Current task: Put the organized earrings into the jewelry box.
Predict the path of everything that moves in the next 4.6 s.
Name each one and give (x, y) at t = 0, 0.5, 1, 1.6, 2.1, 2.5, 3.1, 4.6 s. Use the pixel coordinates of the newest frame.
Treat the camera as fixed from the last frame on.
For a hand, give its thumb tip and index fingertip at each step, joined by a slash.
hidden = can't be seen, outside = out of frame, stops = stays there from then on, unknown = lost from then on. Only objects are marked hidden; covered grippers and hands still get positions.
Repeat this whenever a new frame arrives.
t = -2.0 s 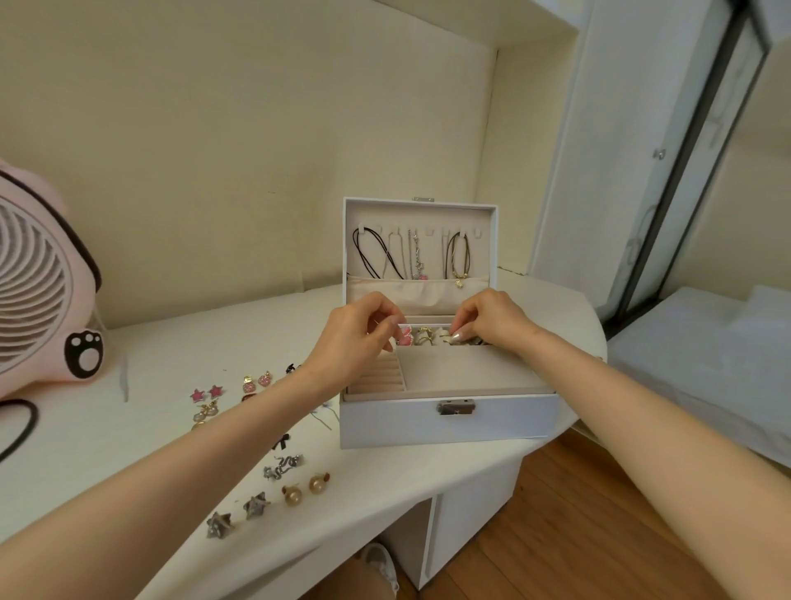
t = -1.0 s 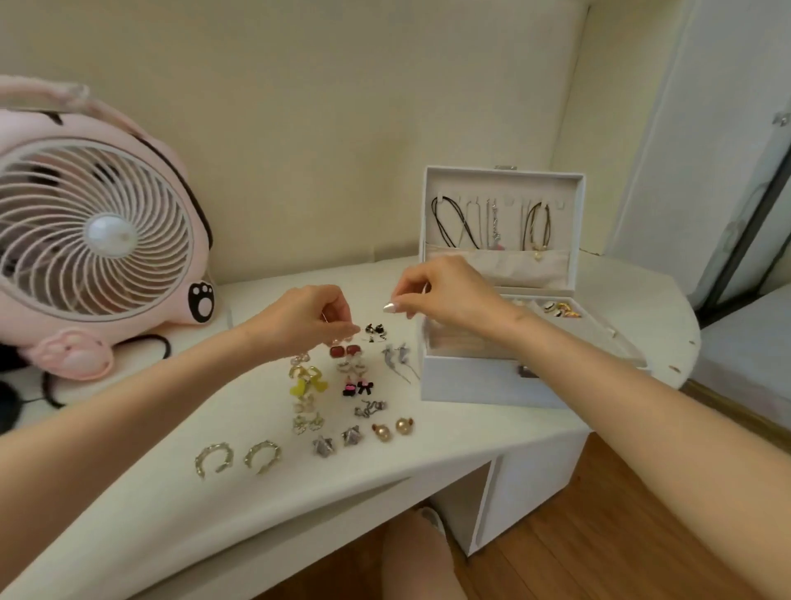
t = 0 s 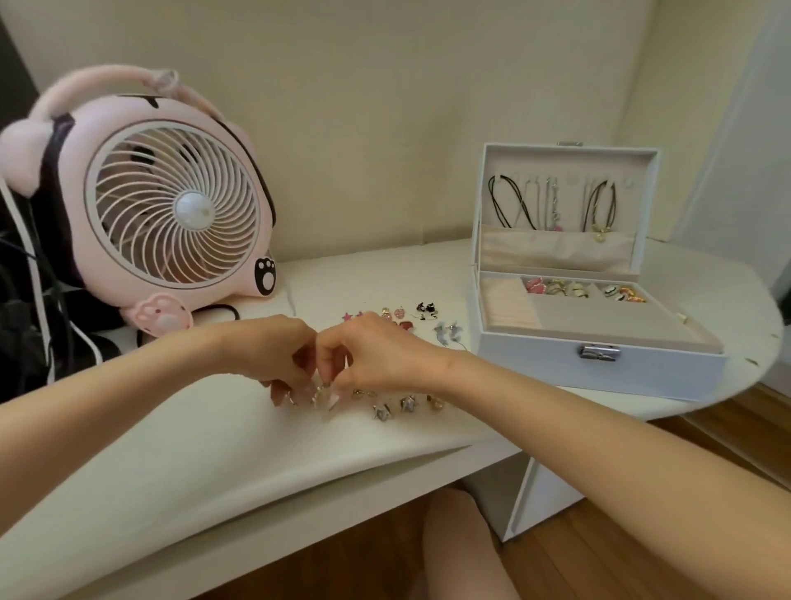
gold open hoop earring: (288, 396) (473, 300) (561, 278) (573, 279) (584, 281) (579, 284) (588, 293) (587, 289)
gold open hoop earring: (321, 396) (496, 292) (598, 277) (602, 288) (592, 291) (593, 285) (616, 280) (598, 294)
left hand: (314, 393)/(309, 380) (481, 288)/(474, 286) (558, 276)/(560, 275) (568, 274)/(569, 273) (582, 273)/(579, 273) (580, 272)/(578, 272) (582, 286)/(590, 287) (586, 291)/(583, 294)
right hand: (329, 397)/(323, 382) (505, 295)/(517, 285) (606, 280)/(600, 272) (607, 295)/(606, 287) (598, 294)/(590, 291) (594, 280)/(590, 276) (628, 276)/(620, 271) (596, 291)/(595, 287)

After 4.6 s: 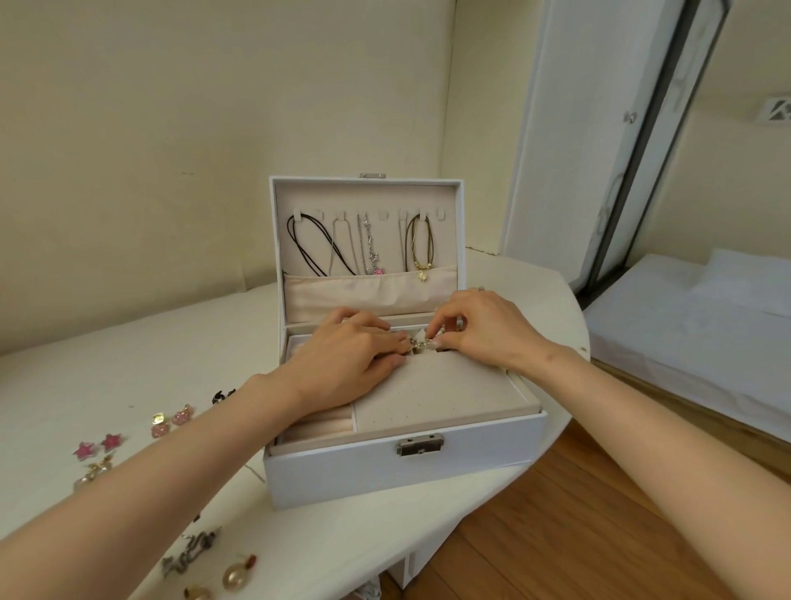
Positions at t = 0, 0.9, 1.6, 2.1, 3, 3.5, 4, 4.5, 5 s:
pink star earring: (85, 450) (85, 450) (85, 450) hidden hidden (135, 400) (225, 354) (298, 334) (314, 329)
pink star earring: (111, 442) (111, 442) (111, 442) hidden hidden (145, 398) (239, 361) (329, 328) (324, 327)
left hand: (405, 355)/(413, 345) (403, 356)/(413, 344) (397, 357)/(405, 342) (278, 347)/(302, 339) (130, 439)/(115, 430) (155, 395)/(152, 396) (239, 353)/(236, 346) (304, 337)/(302, 333) (311, 333)/(302, 336)
right hand: (424, 341)/(423, 336) (436, 336)/(426, 347) (432, 325)/(423, 330) (402, 337)/(394, 341) (204, 375)/(197, 382) (201, 382)/(190, 373) (245, 365)/(234, 348) (334, 332)/(331, 327) (335, 325)/(327, 332)

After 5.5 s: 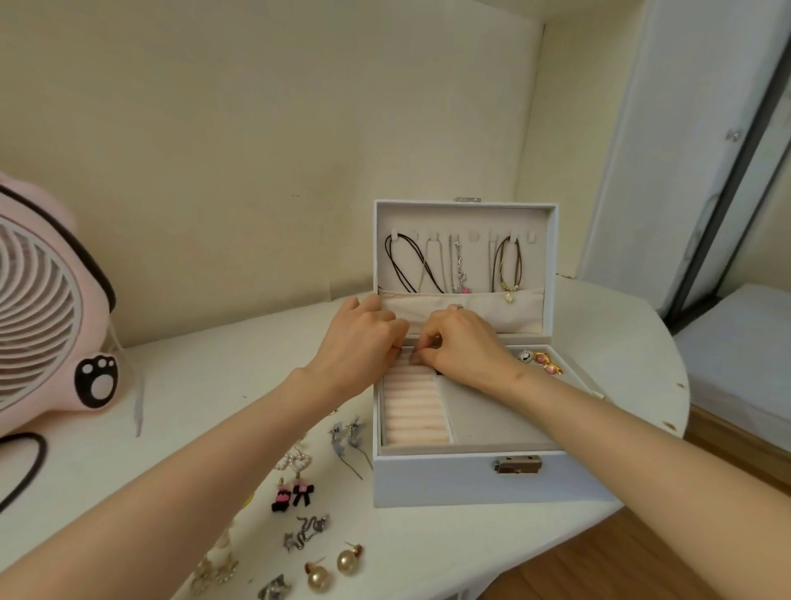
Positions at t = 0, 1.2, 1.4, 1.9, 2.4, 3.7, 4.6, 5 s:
small gold crystal earring: (217, 452) (217, 452) (217, 452) (217, 452) (218, 448) (313, 383) (400, 354) (402, 354)
small gold crystal earring: (229, 448) (229, 448) (229, 448) (229, 448) (230, 446) (356, 360) (415, 354) (419, 353)
left hand: (383, 352)/(383, 357) (362, 354)/(382, 343) (328, 352)/(339, 337) (229, 457)/(212, 439) (226, 456)/(219, 436) (313, 380)/(308, 375) (407, 340)/(403, 337) (408, 345)/(402, 339)
right hand: (409, 353)/(414, 357) (440, 338)/(408, 343) (395, 342)/(371, 342) (248, 429)/(229, 426) (237, 427)/(222, 425) (359, 361)/(353, 354) (419, 355)/(416, 348) (430, 352)/(415, 340)

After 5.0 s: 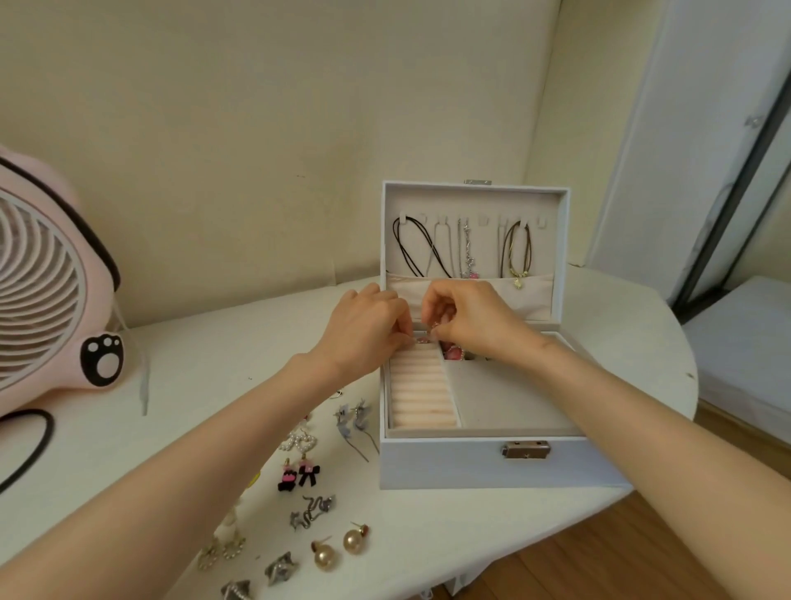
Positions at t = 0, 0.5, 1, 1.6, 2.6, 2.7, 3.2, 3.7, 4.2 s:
small gold crystal earring: (409, 339) hidden hidden hidden hidden hidden hidden (396, 354) (396, 355)
left hand: (415, 329)/(409, 324) (413, 335)/(412, 336) (398, 331)/(415, 337) (393, 328)/(402, 317) (398, 340)/(412, 344) (400, 341)/(412, 342) (406, 330)/(410, 328) (403, 334)/(406, 331) (403, 337)/(410, 340)
right hand: (437, 337)/(423, 324) (440, 333)/(422, 334) (436, 332)/(419, 341) (429, 340)/(409, 353) (418, 341)/(404, 343) (412, 342)/(403, 345) (431, 351)/(421, 342) (430, 349)/(424, 346) (426, 348)/(420, 344)

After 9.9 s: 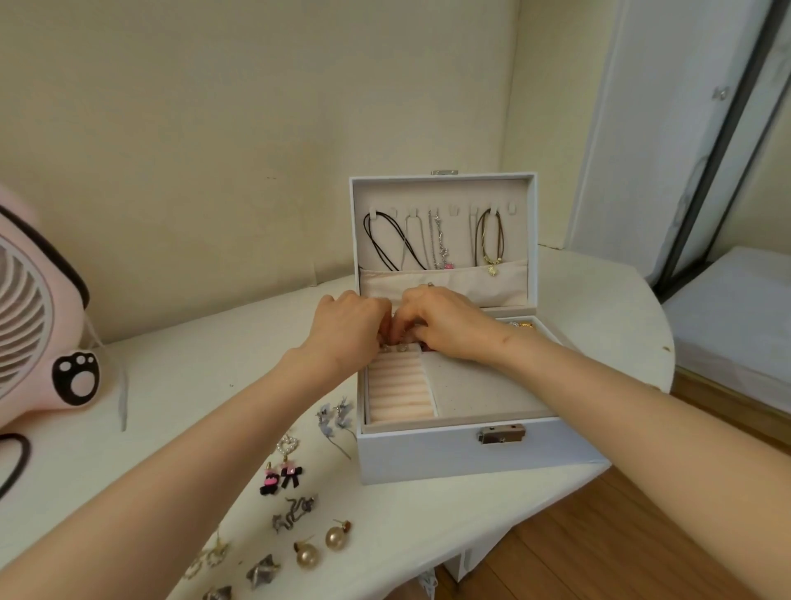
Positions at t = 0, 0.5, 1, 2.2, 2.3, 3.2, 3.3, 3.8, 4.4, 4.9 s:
gold geometric loop earring: hidden hidden hidden (198, 468) (198, 468) (197, 460) (198, 454) (368, 351) (390, 350) (389, 357)
gold geometric loop earring: hidden hidden hidden (221, 465) (221, 465) (214, 456) (213, 452) (387, 346) (405, 349) (406, 354)
left hand: (376, 321)/(385, 320) (387, 328)/(384, 330) (363, 322)/(379, 326) (289, 324)/(313, 327) (274, 344)/(284, 349) (212, 456)/(199, 444) (214, 453)/(197, 440) (364, 345)/(362, 342) (387, 337)/(389, 335) (383, 335)/(398, 334)
right hand: (412, 329)/(388, 339) (404, 328)/(392, 330) (395, 333)/(383, 334) (399, 323)/(383, 329) (379, 325)/(362, 332) (223, 448)/(217, 445) (233, 433)/(220, 442) (389, 347)/(396, 341) (405, 351)/(407, 344) (415, 350)/(408, 351)

